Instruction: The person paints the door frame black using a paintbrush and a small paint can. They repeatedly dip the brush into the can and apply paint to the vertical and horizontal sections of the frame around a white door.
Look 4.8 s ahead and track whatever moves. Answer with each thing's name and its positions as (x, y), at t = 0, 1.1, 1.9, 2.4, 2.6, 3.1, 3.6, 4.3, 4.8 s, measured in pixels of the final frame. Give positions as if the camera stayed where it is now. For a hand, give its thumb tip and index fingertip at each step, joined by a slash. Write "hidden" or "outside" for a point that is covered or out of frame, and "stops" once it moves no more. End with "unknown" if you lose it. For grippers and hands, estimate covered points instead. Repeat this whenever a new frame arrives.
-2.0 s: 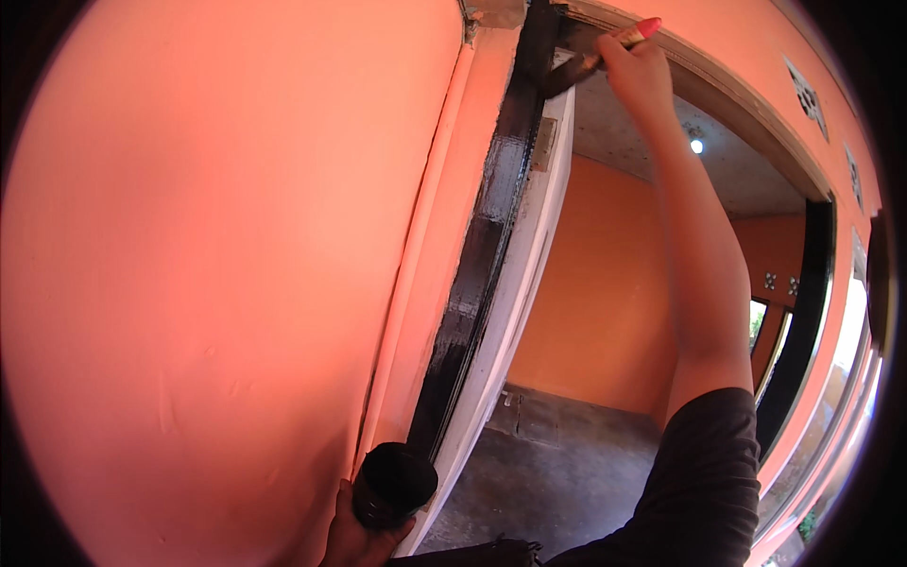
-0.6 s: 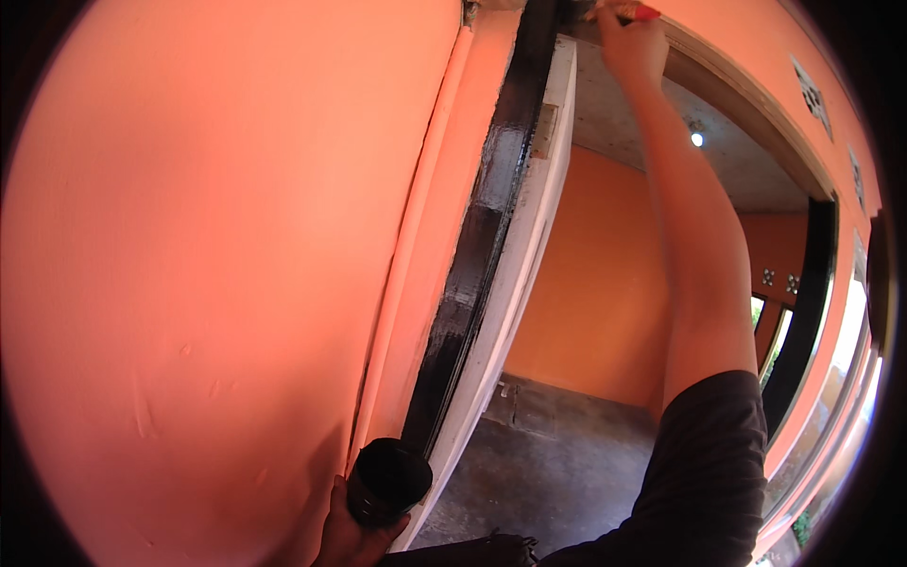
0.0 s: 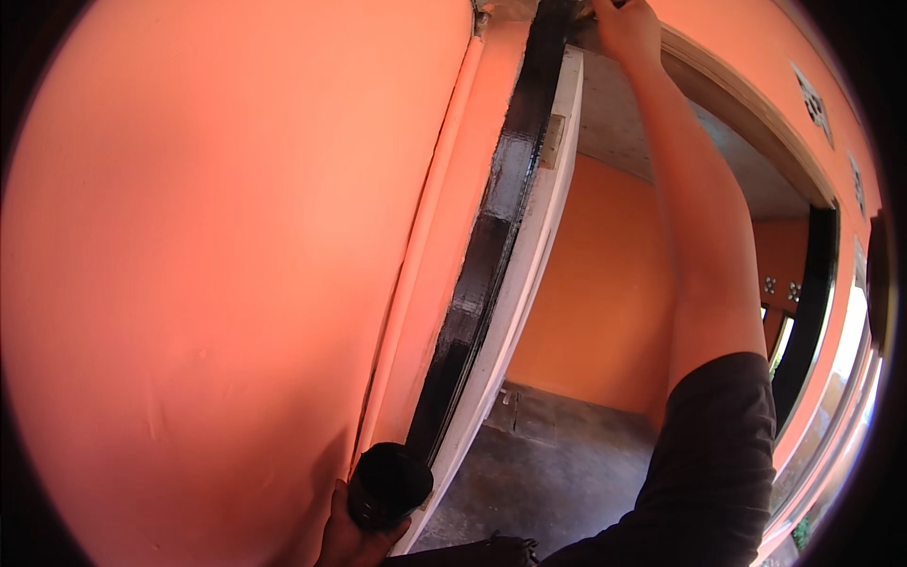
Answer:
paintbrush with red-tipped handle: (592, 7) (589, 39) outside outside outside (570, 6) (568, 18) (569, 47) (565, 73)
right hand: outside/(600, 3) (573, 38)/(582, 41) outside outside outside outside/(582, 9) (563, 13)/(579, 21) (551, 44)/(566, 44) (553, 70)/(564, 74)

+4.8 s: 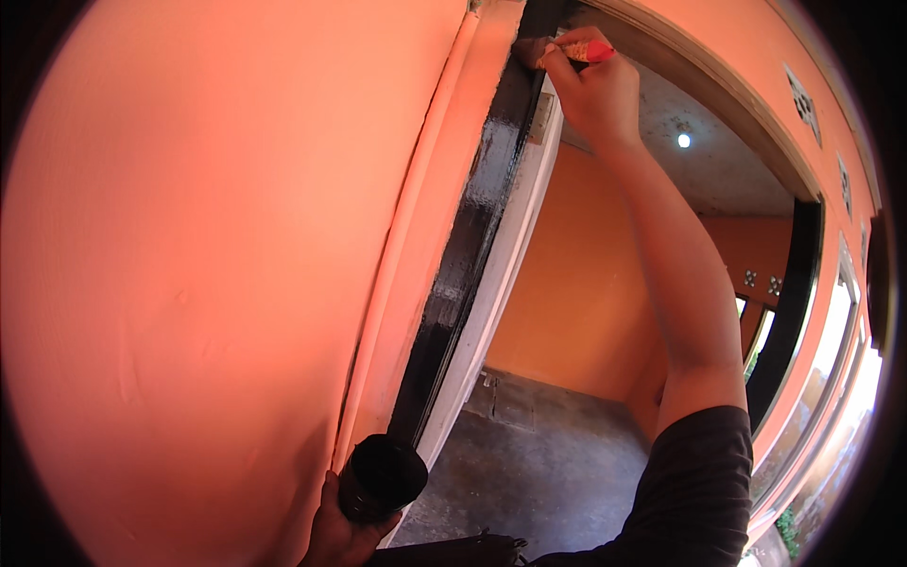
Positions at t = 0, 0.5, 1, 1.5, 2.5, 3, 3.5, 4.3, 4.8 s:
paintbrush with red-tipped handle: (561, 52) (593, 116) (614, 385) (584, 509) outside outside outside stops
small black paint can: (381, 478) (385, 478) (397, 485) (416, 524) outside outside outside outside outside
left hand: (326, 473)/(372, 469) (329, 474)/(374, 471) (345, 477)/(388, 473) (365, 519)/(419, 514) outside outside outside outside outside
right hand: (549, 49)/(560, 54) (585, 104)/(591, 107) (617, 385)/(628, 376) (593, 507)/(600, 501) outside outside outside stops

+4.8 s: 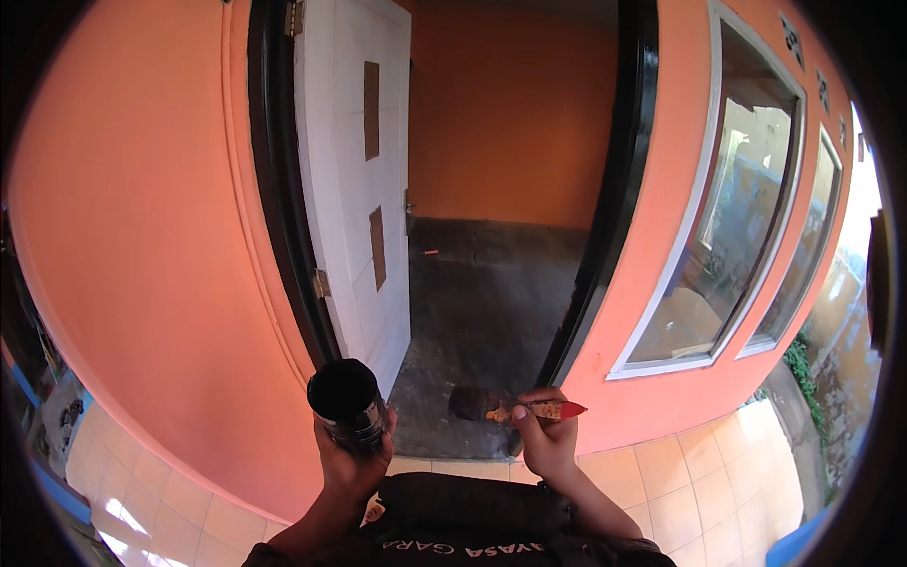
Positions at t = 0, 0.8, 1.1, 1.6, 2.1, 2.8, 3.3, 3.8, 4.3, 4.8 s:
paintbrush with red-tipped handle: (514, 407) (514, 411) (512, 412) (509, 412) (506, 409) (506, 407) (499, 408) (499, 408) (511, 340) (352, 393)
small black paint can: (349, 404) (357, 407) (359, 411) (361, 412) (362, 410) (367, 407) (355, 410) (354, 408) (373, 413) (366, 436)
left hand: (312, 409)/(367, 396) (318, 413)/(371, 398) (320, 415)/(372, 401) (324, 415)/(372, 402) (323, 413)/(367, 399) (327, 409)/(371, 395) (316, 415)/(366, 401) (316, 411)/(365, 400) (326, 419)/(372, 402) (316, 428)/(353, 402)
right hand: (515, 407)/(521, 400) (515, 412)/(521, 403) (513, 413)/(521, 405) (513, 411)/(521, 402) (511, 408)/(518, 401) (510, 407)/(518, 398) (500, 408)/(507, 400) (501, 405)/(507, 398) (547, 332)/(546, 303) (349, 414)/(338, 399)

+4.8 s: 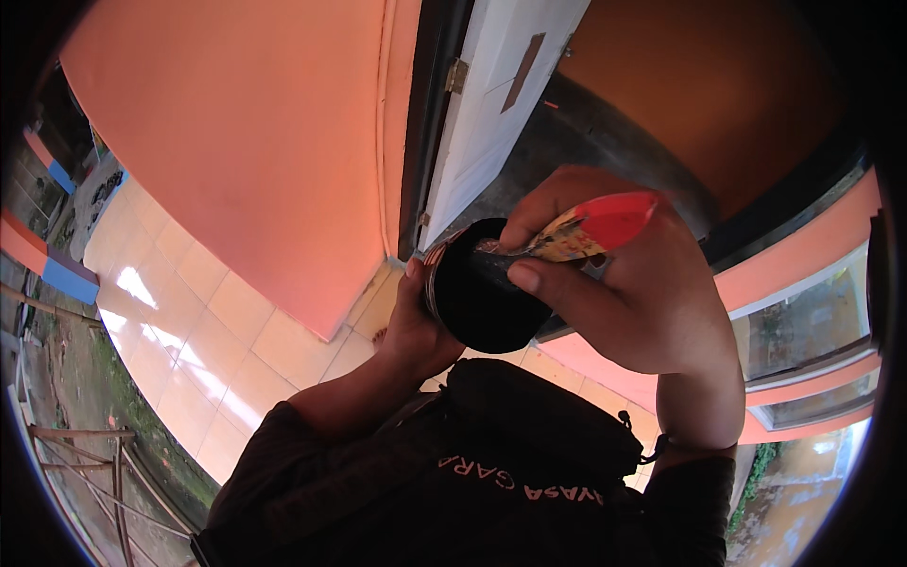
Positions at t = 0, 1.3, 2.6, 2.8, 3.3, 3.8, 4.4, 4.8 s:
paintbrush with red-tipped handle: (553, 241) (502, 225) (504, 208) (505, 214) (503, 219) (507, 219) (515, 223) (506, 194)
small black paint can: (485, 285) (475, 269) (452, 240) (457, 239) (457, 240) (454, 241) (466, 242) (441, 253)
left hand: (420, 248)/(486, 233) (399, 239)/(466, 221) (389, 242)/(432, 218) (395, 239)/(436, 217) (393, 240)/(436, 216) (391, 239)/(434, 209) (403, 241)/(446, 222) (371, 249)/(426, 221)
right hand: (529, 268)/(527, 239) (501, 243)/(493, 223) (496, 232)/(489, 206) (493, 234)/(487, 212) (492, 241)/(483, 220) (495, 241)/(486, 217) (507, 244)/(496, 224) (502, 204)/(499, 176)

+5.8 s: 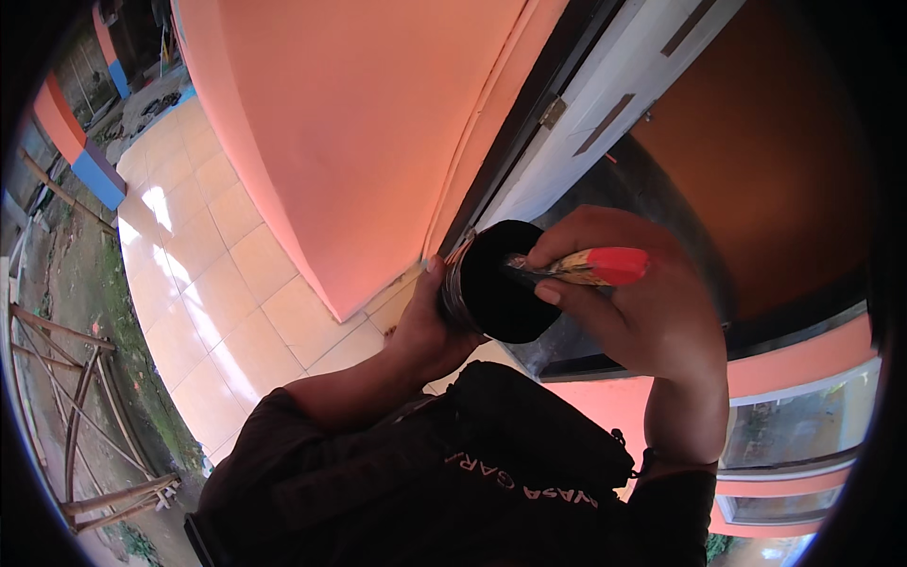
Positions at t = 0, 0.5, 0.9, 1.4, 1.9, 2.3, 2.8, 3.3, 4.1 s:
paintbrush with red-tipped handle: (564, 268) (528, 282) (566, 261) (592, 240) (558, 290) (624, 248) (607, 235) (647, 264) (571, 264)
small black paint can: (499, 282) (490, 291) (496, 288) (503, 270) (504, 258) (514, 262) (515, 264) (522, 278) (519, 293)
left hand: (424, 252)/(493, 248) (425, 254)/(493, 255) (431, 250)/(498, 249) (434, 252)/(492, 257) (443, 245)/(500, 252) (447, 248)/(507, 257) (452, 249)/(502, 254) (452, 253)/(509, 252) (464, 254)/(522, 255)
right hand: (552, 287)/(552, 264) (522, 302)/(526, 279) (548, 285)/(548, 259) (567, 260)/(571, 236) (568, 294)/(558, 272) (606, 253)/(610, 235) (642, 218)/(630, 210) (621, 280)/(629, 253) (563, 291)/(564, 265)

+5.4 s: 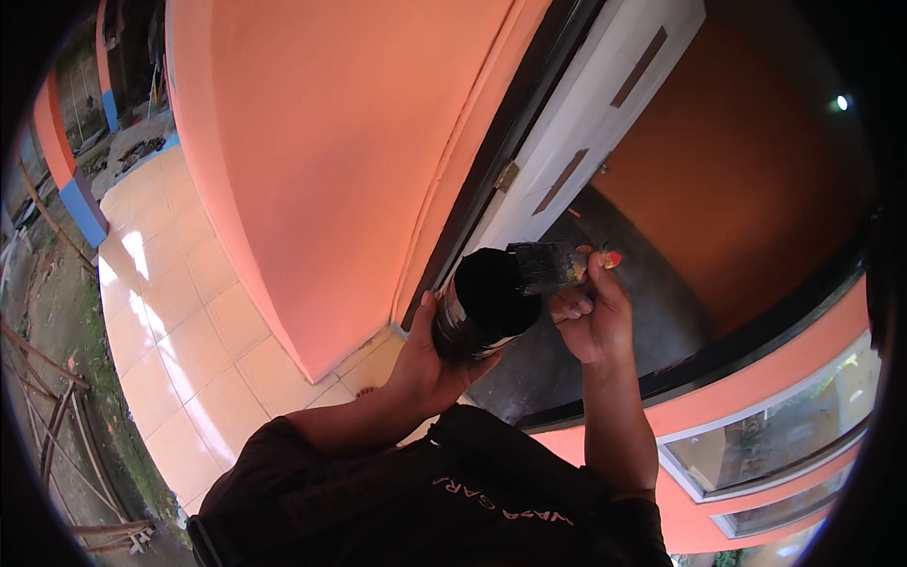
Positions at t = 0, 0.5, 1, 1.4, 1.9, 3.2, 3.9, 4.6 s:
paintbrush with red-tipped handle: (567, 265) (572, 251) (703, 132) hidden hidden hidden hidden hidden
small black paint can: (486, 303) (491, 271) (486, 218) (492, 133) (503, 112) stops
left hand: (420, 293)/(477, 297) (441, 258)/(496, 265) (443, 208)/(487, 215) (448, 121)/(489, 131) (461, 98)/(494, 108) stops
right hand: (601, 256)/(583, 249) (602, 252)/(592, 247) (726, 156)/(720, 147) unknown

